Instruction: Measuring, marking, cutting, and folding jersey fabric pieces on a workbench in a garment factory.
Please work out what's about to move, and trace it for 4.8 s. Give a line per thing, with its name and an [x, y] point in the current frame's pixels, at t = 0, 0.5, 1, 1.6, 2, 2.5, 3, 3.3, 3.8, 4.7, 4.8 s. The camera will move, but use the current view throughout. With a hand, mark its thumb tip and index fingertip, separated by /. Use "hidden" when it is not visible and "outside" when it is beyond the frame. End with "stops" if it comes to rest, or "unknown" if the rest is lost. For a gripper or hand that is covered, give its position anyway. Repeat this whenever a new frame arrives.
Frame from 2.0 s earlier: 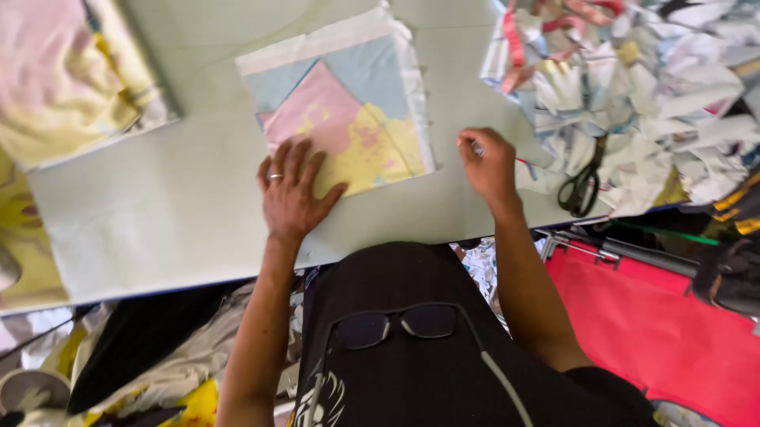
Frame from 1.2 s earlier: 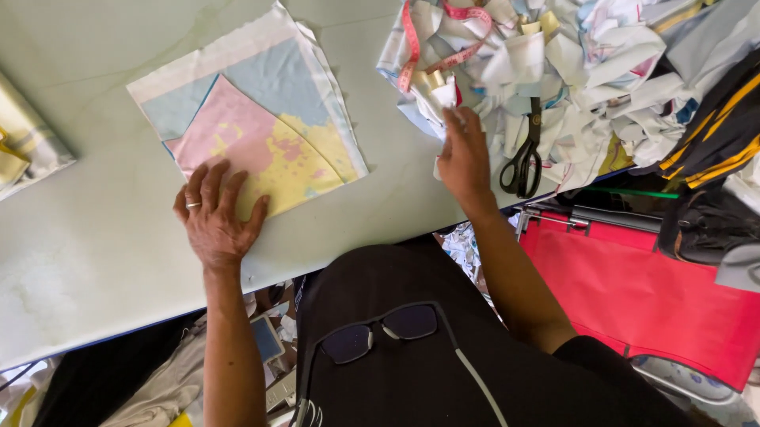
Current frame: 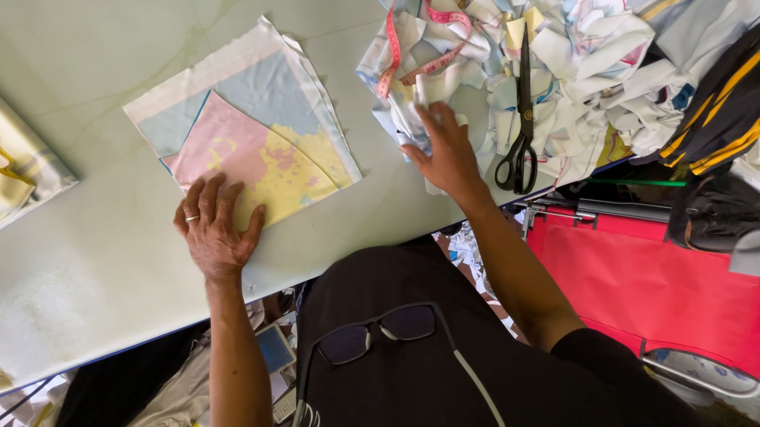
pink measuring tape: [427, 65] [427, 65] [427, 65] [427, 65] [427, 65] [427, 65] [427, 65] [437, 66] [554, 72] [338, 217] [334, 239]
black scissors: [522, 140] [522, 143] [525, 131] [530, 108] [524, 139] [542, 129] [556, 119] stops
silver and black pen: hidden hidden hidden hidden hidden hidden hidden hidden hidden [342, 220] [339, 239]
left hand: [260, 203]/[240, 187] [261, 204]/[241, 189] [260, 204]/[240, 187] [258, 203]/[237, 189] [259, 203]/[239, 188] [256, 202]/[235, 188] [256, 201]/[234, 186] [256, 206]/[232, 187] [258, 204]/[236, 186] [283, 236]/[286, 207] [280, 233]/[278, 222]
right hand: [403, 146]/[417, 106] [517, 110]/[531, 104] [485, 120]/[483, 111] [517, 101]/[522, 90] [519, 108]/[538, 104] [554, 83]/[563, 77] [512, 71]/[509, 61] [485, 34]/[479, 39] [692, 25]/[700, 3] [321, 225]/[317, 227] [322, 252]/[314, 244]

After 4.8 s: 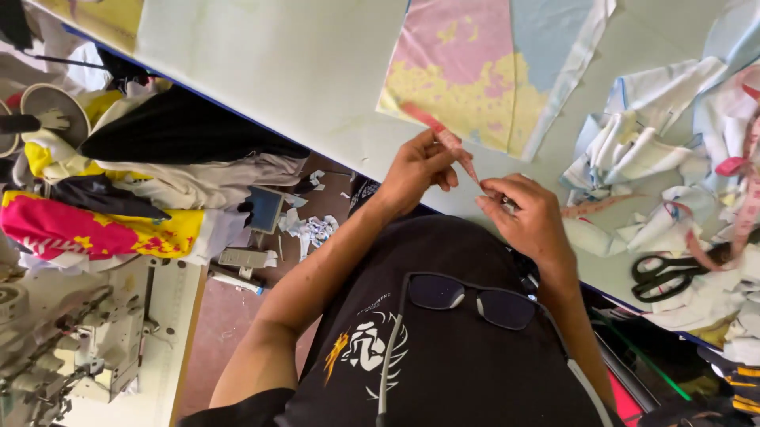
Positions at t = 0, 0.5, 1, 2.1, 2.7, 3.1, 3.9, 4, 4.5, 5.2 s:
pink measuring tape: [582, 209] [485, 135] [473, 132] [497, 144] [495, 142] [493, 142] [504, 145] [510, 143] [524, 150] [484, 133]
silver and black pen: [506, 202] [531, 160] [532, 156] [532, 209] [508, 201] [501, 192] [535, 172] [546, 172] [575, 189] [508, 181]
left hand: [458, 150]/[460, 140] [414, 89]/[404, 63] [408, 51]/[404, 41] [463, 164]/[467, 138] [464, 166]/[477, 143] [466, 168]/[477, 145] [469, 147]/[473, 126] [471, 146]/[475, 124] [487, 154]/[497, 135] [471, 47]/[490, 38]
right hand: [478, 198]/[482, 185] [512, 150]/[510, 147] [508, 149]/[513, 146] [545, 176]/[589, 144] [495, 170]/[501, 164] [490, 162]/[493, 159] [533, 162]/[537, 160] [542, 158]/[549, 159] [553, 165]/[565, 164] [487, 168]/[493, 170]

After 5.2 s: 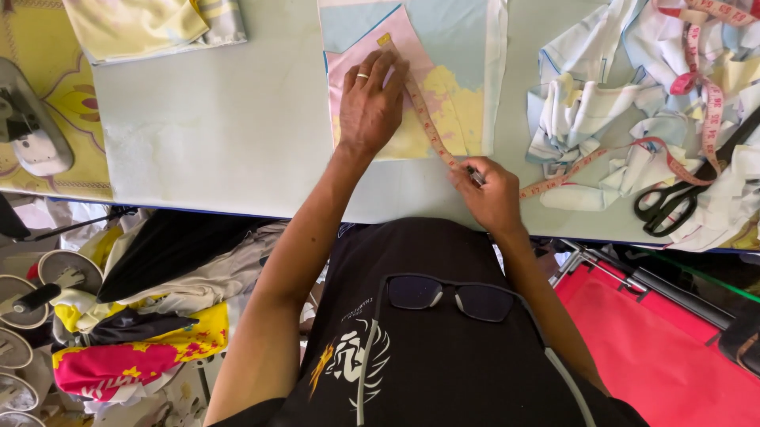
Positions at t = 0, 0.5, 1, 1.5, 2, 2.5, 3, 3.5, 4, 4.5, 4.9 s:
pink measuring tape: [437, 142] [439, 145] [440, 144] [440, 144] [441, 141] [439, 143] [435, 135] [432, 131] [432, 129] stops
silver and black pen: [476, 177] [472, 173] [471, 163] [467, 164] [477, 155] [468, 93] [453, 76] [429, 28] [423, 18] [468, 134] [459, 189]
left hand: [391, 76]/[404, 62] [426, 96]/[405, 65] [425, 97]/[401, 60] [426, 96]/[401, 60] [425, 95]/[400, 59] [422, 97]/[398, 61] [422, 90]/[396, 57] [421, 93]/[396, 57] [421, 92]/[396, 57] [343, 58]/[337, 46] [322, 57]/[321, 59]
right hand: [453, 173]/[459, 171] [454, 174]/[455, 173] [453, 171]/[454, 174] [453, 170]/[454, 170] [463, 160]/[464, 165] [441, 78]/[435, 77] [429, 69]/[421, 69] [400, 24]/[395, 27] [391, 8]/[389, 6] [444, 124]/[445, 115] [451, 172]/[446, 168]

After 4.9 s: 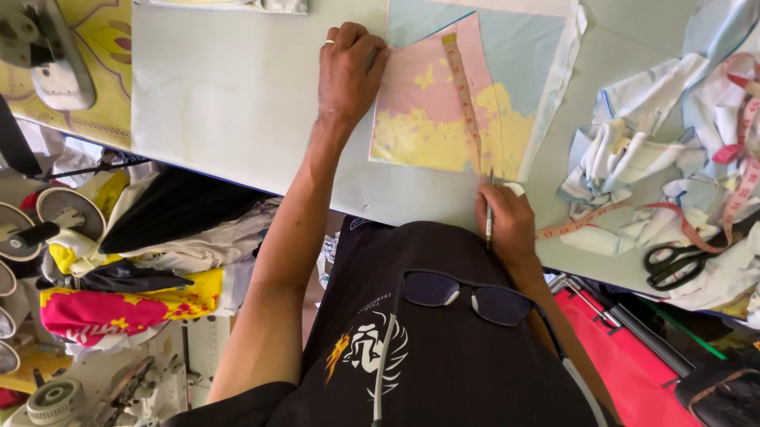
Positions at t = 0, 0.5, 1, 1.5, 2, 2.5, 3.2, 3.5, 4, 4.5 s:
pink measuring tape: [475, 142] [387, 163] [375, 174] [375, 175] [371, 177] [373, 178] [373, 173] [373, 174] [371, 175] [416, 203]
silver and black pen: [489, 213] [400, 223] [384, 235] [382, 238] [381, 236] [425, 133] [422, 106] [419, 106] [408, 199] [460, 235]
electric rotary fabric cutter: [33, 42] [33, 42] [33, 42] [33, 42] [33, 42] [33, 42] [33, 42] [33, 42] [33, 42] outside
left hand: [382, 50]/[380, 51] [405, 131]/[409, 110] [378, 129]/[384, 110] [380, 133]/[382, 108] [379, 142]/[381, 114] [379, 142]/[380, 118] [379, 139]/[380, 115] [379, 141]/[381, 115] [293, 95]/[272, 58] outside
right hand: [485, 194]/[481, 190] [409, 212]/[388, 205] [389, 223]/[373, 210] [386, 226]/[369, 213] [373, 220]/[367, 221] [404, 114]/[401, 109] [401, 87]/[396, 82] [398, 86]/[395, 82] [376, 211]/[391, 183] [451, 243]/[444, 231]

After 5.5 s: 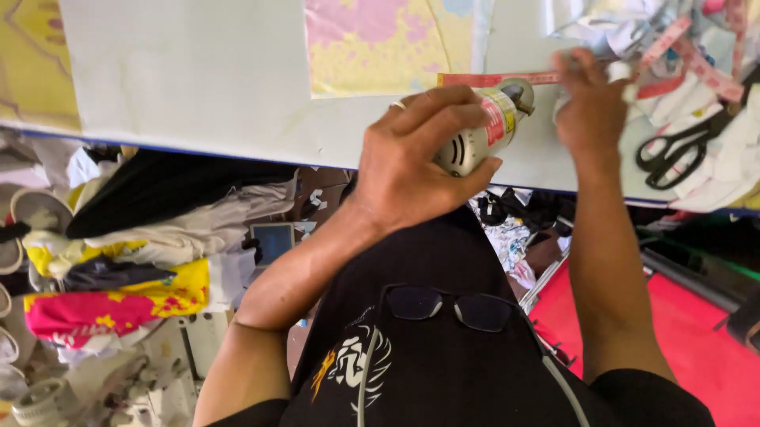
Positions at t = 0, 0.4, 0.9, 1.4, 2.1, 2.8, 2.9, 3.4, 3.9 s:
pink measuring tape: [540, 78] [594, 65] stops
electric rotary fabric cutter: [481, 125] [535, 113] [535, 141] [482, 147] [465, 107] [454, 51] [457, 47] outside outside
pink and yellow fabric piece: [378, 45] [378, 45] [378, 45] [373, 50] [371, 42] [359, 39] [360, 39] [358, 36] [354, 35]
left hand: [492, 154]/[482, 118] [604, 148]/[583, 110] [424, 86]/[422, 73] [417, 84]/[417, 79] [411, 88]/[415, 80] [402, 85]/[409, 72] [399, 81]/[401, 57] [377, 59]/[370, 47] [373, 57]/[366, 45]
right hand: [584, 107]/[558, 50] [618, 123]/[628, 111] [468, 193]/[481, 186] [456, 191]/[486, 161] [445, 152]/[446, 175] [439, 98]/[447, 116] [441, 95]/[450, 115] [437, 59]/[445, 77] [422, 3]/outside

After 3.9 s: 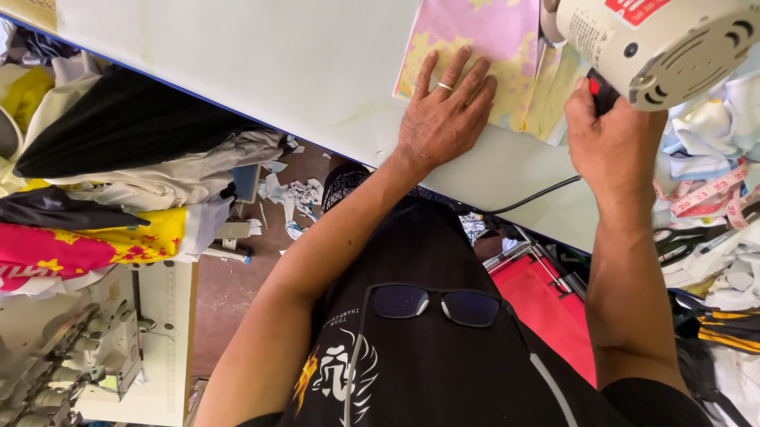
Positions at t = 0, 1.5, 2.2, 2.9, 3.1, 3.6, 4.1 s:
electric rotary fabric cutter: [641, 38] [574, 123] [536, 115] [531, 101] [528, 87] [528, 77] [523, 64]
pink and yellow fabric piece: [473, 53] [383, 59] [368, 60] [360, 54] [361, 52] [355, 49] [353, 46]
left hand: [489, 94]/[490, 80] [395, 64]/[400, 40] [415, 54]/[411, 10] [412, 52]/[409, 6] [413, 52]/[405, 5] stops
right hand: [588, 84]/[608, 45] [536, 167]/[544, 156] [508, 167]/[535, 126] [499, 153]/[504, 171] [496, 140]/[505, 165] [497, 134]/[504, 158] [493, 117]/[501, 139]

